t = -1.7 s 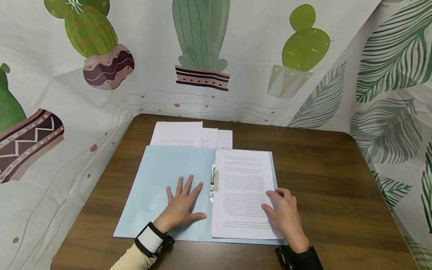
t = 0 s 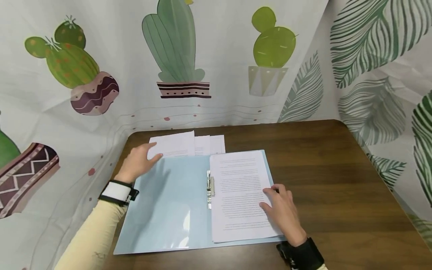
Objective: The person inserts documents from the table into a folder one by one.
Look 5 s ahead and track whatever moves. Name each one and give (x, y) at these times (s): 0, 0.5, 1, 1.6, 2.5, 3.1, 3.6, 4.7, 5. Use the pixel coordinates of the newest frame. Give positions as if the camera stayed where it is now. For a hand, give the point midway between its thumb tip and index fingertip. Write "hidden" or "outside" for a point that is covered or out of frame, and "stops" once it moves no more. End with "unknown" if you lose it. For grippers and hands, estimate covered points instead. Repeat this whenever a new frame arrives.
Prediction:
white printed text sheet: (173, 146) (173, 146) (173, 146) (175, 147) (177, 147) (173, 147) (170, 143) (208, 120) (223, 132)
left hand: (156, 149) (148, 132) (152, 134) (157, 140) (154, 134) (150, 140) (148, 124) (168, 92) (184, 101)
right hand: (259, 196) (259, 197) (259, 197) (259, 198) (259, 198) (259, 199) (259, 199) (259, 198) (266, 185)

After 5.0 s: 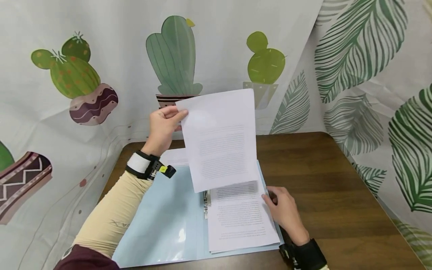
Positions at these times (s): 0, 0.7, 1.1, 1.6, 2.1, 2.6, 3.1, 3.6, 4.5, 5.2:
white printed text sheet: (220, 140) (236, 163) (238, 168) (250, 169) (261, 175) (271, 178) (259, 183) (241, 191) (237, 198) (237, 201)
left hand: (184, 111) (200, 132) (202, 137) (199, 147) (191, 185) (190, 202) unknown
right hand: (261, 192) (265, 181) (267, 184) (278, 183) (288, 188) (297, 191) (284, 195) (268, 199) (262, 204) (263, 207)

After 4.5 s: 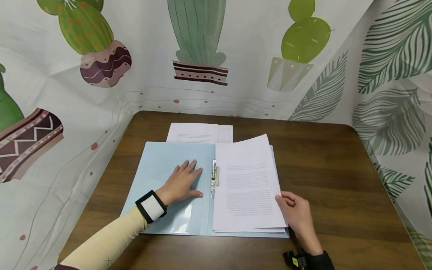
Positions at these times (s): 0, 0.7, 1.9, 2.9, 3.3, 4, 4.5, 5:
white printed text sheet: (192, 133) (192, 133) (192, 133) (192, 133) (192, 133) (192, 133) (192, 133) (222, 135)
right hand: (274, 194) (273, 196) (261, 207) stops

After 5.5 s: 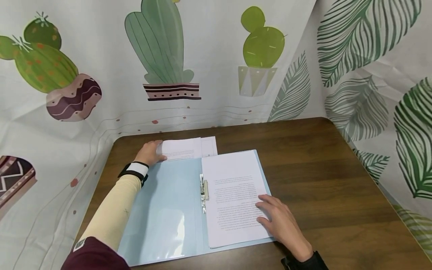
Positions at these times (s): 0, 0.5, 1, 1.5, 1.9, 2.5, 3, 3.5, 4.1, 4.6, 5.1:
white printed text sheet: (180, 149) (179, 149) (178, 149) (178, 150) (175, 147) (170, 143) (156, 129) (153, 125) (188, 132) (225, 175) (228, 185)
left hand: (161, 150) (159, 143) (154, 143) (154, 143) (150, 137) (145, 122) (124, 95) (117, 92) (140, 103) (179, 134) (186, 143)
right hand: (254, 212) (254, 212) (254, 212) (254, 212) (254, 212) (254, 212) (254, 212) (253, 213) (258, 196) (259, 188) (258, 198)

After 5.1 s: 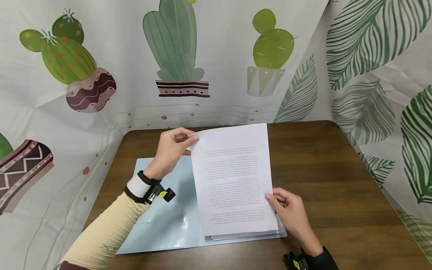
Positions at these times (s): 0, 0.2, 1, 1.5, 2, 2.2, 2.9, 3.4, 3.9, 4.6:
white printed text sheet: (234, 179) (234, 181) (263, 181) (269, 183) (255, 187) (246, 189) (241, 191) stops
left hand: (195, 137) (196, 139) (192, 185) unknown
right hand: (262, 194) (263, 195) (287, 192) (292, 193) (279, 196) (273, 197) (264, 197) (265, 194) (255, 200) (252, 207)

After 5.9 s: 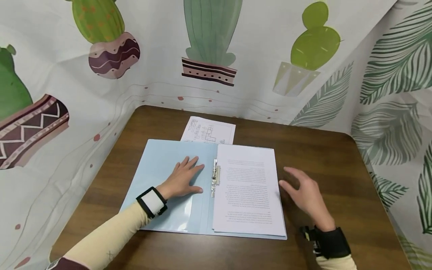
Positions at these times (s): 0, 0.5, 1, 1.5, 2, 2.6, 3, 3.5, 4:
right hand: (280, 176) (292, 153) (264, 133) (241, 130) (232, 129) (228, 132) (223, 138) (224, 135) (224, 132)

